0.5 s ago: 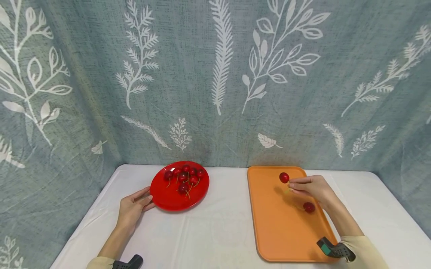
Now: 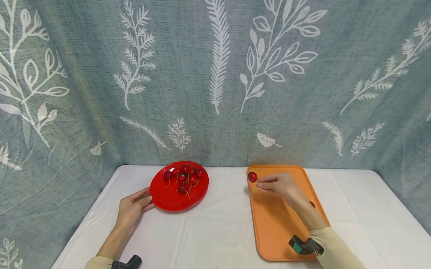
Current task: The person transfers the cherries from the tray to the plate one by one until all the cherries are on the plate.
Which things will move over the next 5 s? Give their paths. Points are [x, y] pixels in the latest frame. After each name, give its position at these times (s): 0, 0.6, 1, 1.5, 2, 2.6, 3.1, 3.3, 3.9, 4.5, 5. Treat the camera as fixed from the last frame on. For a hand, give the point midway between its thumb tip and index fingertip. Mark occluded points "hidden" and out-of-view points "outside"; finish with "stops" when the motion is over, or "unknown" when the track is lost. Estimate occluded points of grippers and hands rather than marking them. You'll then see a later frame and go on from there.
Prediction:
red cherry with stem: [253, 177] [214, 186] [199, 185] [192, 186] stops
red cherry with stem: [312, 205] [312, 205] [312, 205] [312, 205] [312, 205] [312, 205] [312, 205] [312, 205] [312, 205] [309, 199] [302, 198]
right hand: [248, 181] [211, 189] [195, 187] [189, 188] [192, 185] [217, 175] [245, 173] [255, 177] [286, 195] [297, 207] [298, 205]

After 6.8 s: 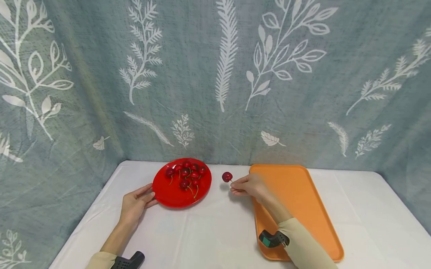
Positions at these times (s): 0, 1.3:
red cherry with stem: [227, 177] [202, 180]
right hand: [223, 184] [198, 184]

